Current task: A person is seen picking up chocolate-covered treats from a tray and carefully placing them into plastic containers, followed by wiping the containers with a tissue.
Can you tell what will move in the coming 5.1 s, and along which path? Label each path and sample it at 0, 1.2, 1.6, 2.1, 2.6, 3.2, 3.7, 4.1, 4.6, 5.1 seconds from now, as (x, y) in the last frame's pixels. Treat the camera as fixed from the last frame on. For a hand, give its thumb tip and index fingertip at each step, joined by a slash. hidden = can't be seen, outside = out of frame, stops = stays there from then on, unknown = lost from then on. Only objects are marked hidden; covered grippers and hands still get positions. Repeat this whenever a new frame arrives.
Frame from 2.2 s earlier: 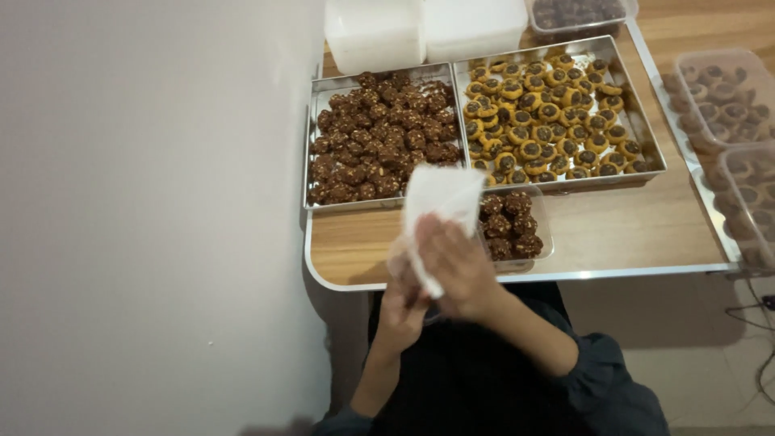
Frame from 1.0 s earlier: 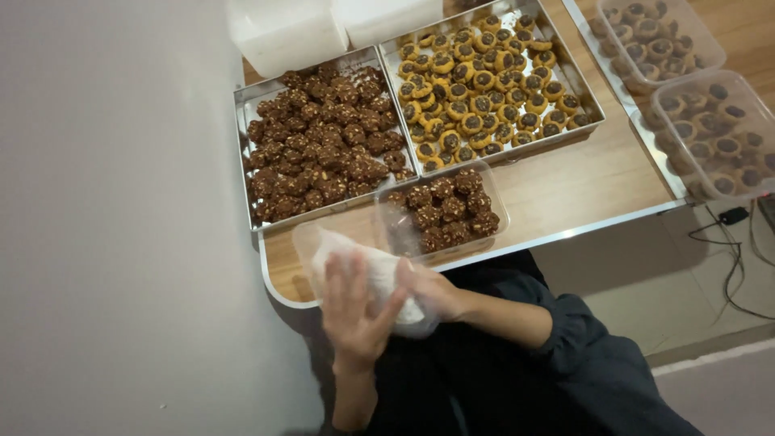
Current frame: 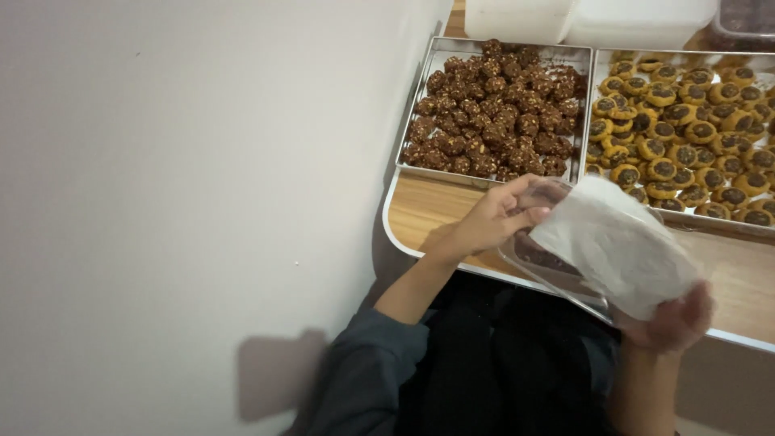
white paper tissue: (615, 248) (683, 241) (716, 238) (692, 245) (677, 259) (618, 286) (735, 271) (529, 250) (504, 288) (429, 212)
clear plastic lid: (587, 258) (697, 236) (690, 259) (667, 285) (680, 262) (592, 284) (554, 264) (537, 239) (447, 230) (318, 250)
left hand: (551, 215)/(563, 195) (602, 287)/(627, 254) (678, 337)/(715, 362) (644, 345)/(683, 338) (607, 332)/(653, 290) (562, 256)/(584, 244) (525, 266)/(524, 231) (503, 282)/(506, 244) (423, 267)/(410, 233) (327, 297)/(329, 263)
right hand: (696, 280)/(654, 231) (639, 279)/(647, 256) (661, 294)/(640, 274) (769, 297)/(711, 250) (703, 296)/(711, 250) (691, 314)/(638, 288) (696, 313)/(758, 322) (492, 309)/(487, 268) (515, 331)/(485, 295) (457, 208)/(444, 196)

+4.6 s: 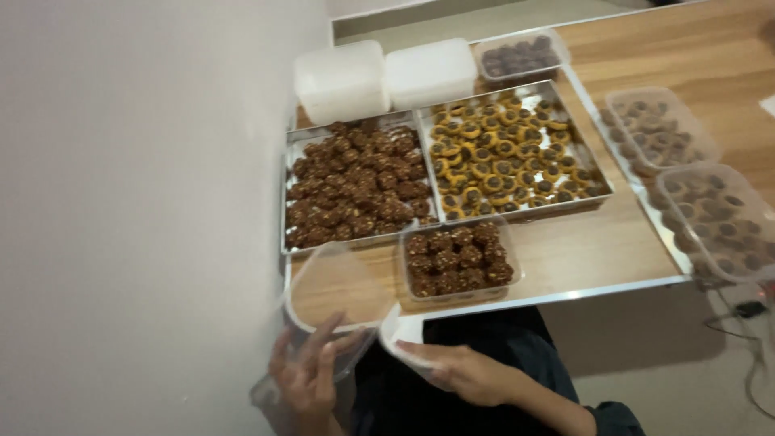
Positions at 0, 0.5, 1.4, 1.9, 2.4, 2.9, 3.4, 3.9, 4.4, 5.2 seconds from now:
white paper tissue: (406, 338) (323, 292) stops
clear plastic lid: (340, 305) (218, 377) (302, 318) (442, 261) (461, 263) stops
left hand: (330, 348)/(306, 322) (242, 423)/(235, 385) (321, 353)/(273, 352) (350, 308)/(348, 289) (397, 253)/(408, 239) (401, 247)/(405, 236) (453, 281)/(427, 234) (459, 305)/(428, 233) stops
right hand: (435, 371)/(403, 348) (352, 277)/(340, 269) (374, 325)/(360, 298) (488, 270)/(485, 259) (522, 253)/(509, 248) (526, 252)/(507, 244) (487, 270)/(484, 227) (496, 294)/(481, 224) (499, 309)/(478, 223) (499, 312)/(477, 223)

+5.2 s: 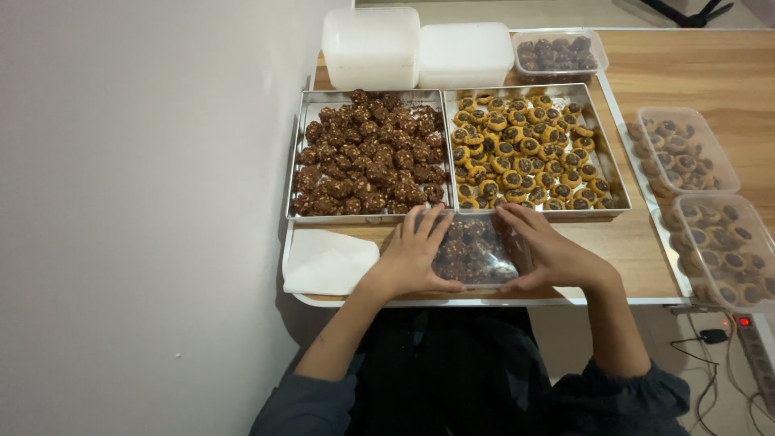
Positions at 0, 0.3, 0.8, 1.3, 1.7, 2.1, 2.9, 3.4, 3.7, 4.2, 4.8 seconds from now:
clear plastic lid: (477, 249) (478, 259) (471, 261) (471, 258) (474, 257) (481, 257) (604, 256) (612, 256) (620, 258) (670, 214) (708, 51)
clear plastic container of chocolate treats: (477, 252) (478, 260) (471, 262) (471, 260) (474, 259) (481, 260) (605, 258) (613, 258) (621, 260) (669, 214) (707, 52)
left hand: (466, 296)/(450, 214) (466, 307)/(455, 225) (467, 308)/(461, 222) (464, 303)/(458, 219) (428, 252)/(419, 220) (427, 263)/(424, 241) (555, 259)/(544, 236) (567, 267)/(558, 258) (573, 267)/(562, 255) (616, 164)/(624, 163) (675, 34)/(661, 40)
right hand: (504, 303)/(495, 211) (502, 318)/(494, 219) (480, 317)/(479, 220) (475, 308)/(479, 217) (516, 259)/(526, 218) (535, 263)/(538, 246) (667, 254)/(664, 261) (674, 264)/(663, 267) (691, 282)/(683, 272) (724, 248)/(700, 220) (753, 76)/(734, 87)

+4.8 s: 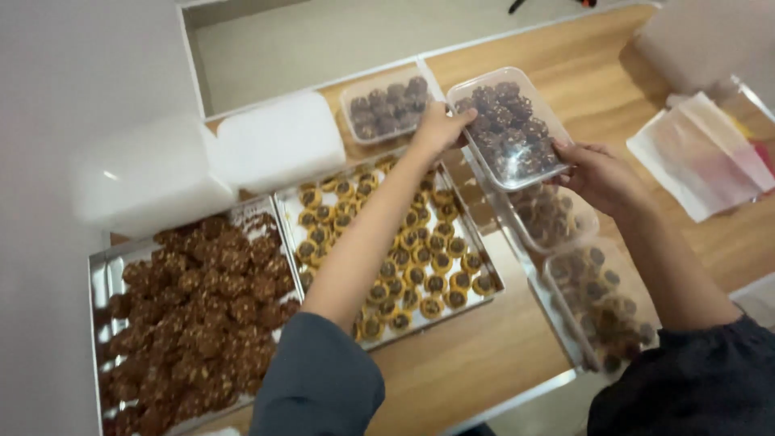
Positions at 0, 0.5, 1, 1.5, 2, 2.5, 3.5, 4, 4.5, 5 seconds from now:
clear plastic lid: (510, 126) (486, 117) (479, 120) (474, 120) (477, 122) (476, 129) (475, 126) (479, 116) stops
clear plastic container of chocolate treats: (509, 131) (486, 120) (479, 124) (474, 124) (477, 126) (477, 132) (476, 128) (479, 119) stops
left hand: (475, 113)/(465, 120) (461, 130)/(458, 115) (471, 156)/(464, 131) (469, 159)/(470, 136) (468, 153)/(470, 141) (429, 148)/(429, 137) (440, 142)/(441, 139) (356, 97)/(366, 84) outside outside
right hand: (556, 146)/(545, 156) (522, 130)/(518, 136) (512, 131)/(509, 138) (512, 135)/(510, 139) (519, 134)/(515, 138) (512, 144)/(514, 128) (513, 144)/(512, 125) (562, 149)/(568, 137) (408, 288)/(389, 275) (316, 408)/(278, 404)

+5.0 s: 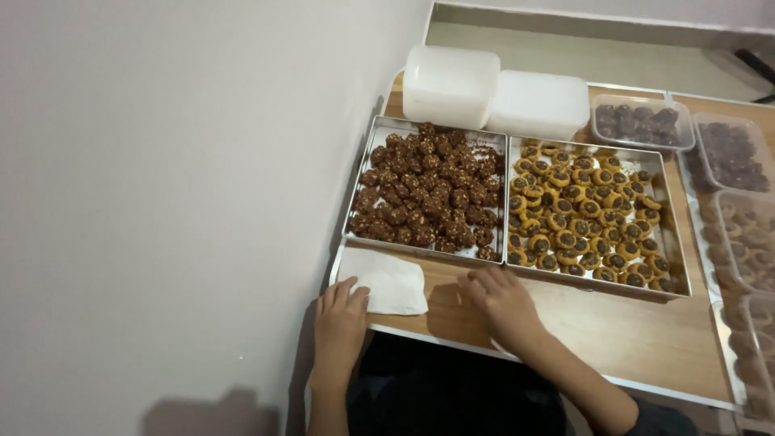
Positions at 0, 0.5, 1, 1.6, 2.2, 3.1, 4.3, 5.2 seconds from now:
empty clear plastic container: (452, 79) (451, 80) (454, 79) (452, 75) (493, 72) (487, 310) (476, 307) (471, 310)
left hand: (364, 300)/(367, 290) (407, 114)/(412, 110) (419, 87)/(422, 92) (414, 87)/(417, 90) (420, 93)/(430, 89) (446, 332)/(443, 332) (430, 340)/(427, 326) (513, 115)/(515, 117)
right hand: (480, 300)/(458, 278) (482, 126)/(483, 124) (479, 105)/(482, 101) (487, 88)/(484, 94) (533, 105)/(528, 118) (527, 353)/(528, 351) (530, 353)/(542, 342) (567, 134)/(572, 125)

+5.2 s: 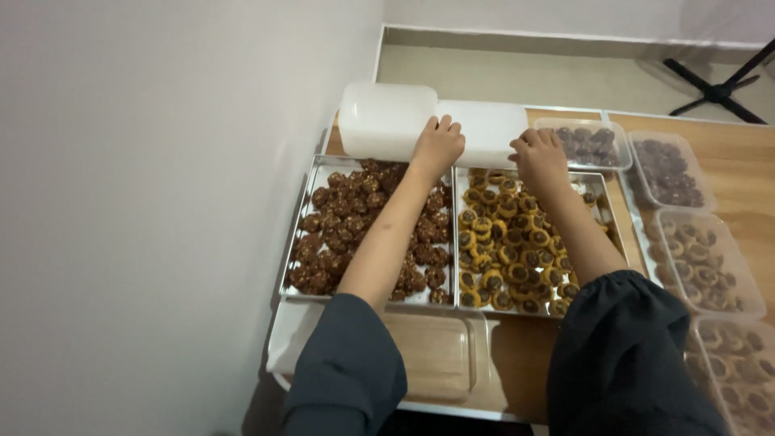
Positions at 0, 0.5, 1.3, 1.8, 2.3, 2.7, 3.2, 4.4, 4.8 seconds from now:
white paper tissue: (293, 335) (293, 335) (293, 335) (293, 335) (293, 335) (293, 335) (293, 335) (293, 335) (304, 372)
clear plastic lid: (483, 128) (480, 124) (489, 110) (501, 120) (498, 320) outside (491, 422) (597, 398) (597, 402)
left hand: (453, 142)/(456, 144) (452, 136)/(455, 138) (457, 121)/(459, 126) (440, 97)/(459, 94) (426, 236)/(437, 246) (389, 392)/(399, 390) (348, 409)/(364, 396) (261, 406)/(261, 388) (281, 374)/(257, 360)
right hand: (509, 156)/(513, 147) (506, 150)/(511, 144) (517, 143)/(525, 136) (545, 142)/(544, 134) (609, 283)/(585, 299) (516, 390)/(504, 393) outside/(556, 416) (596, 421)/(599, 415) outside

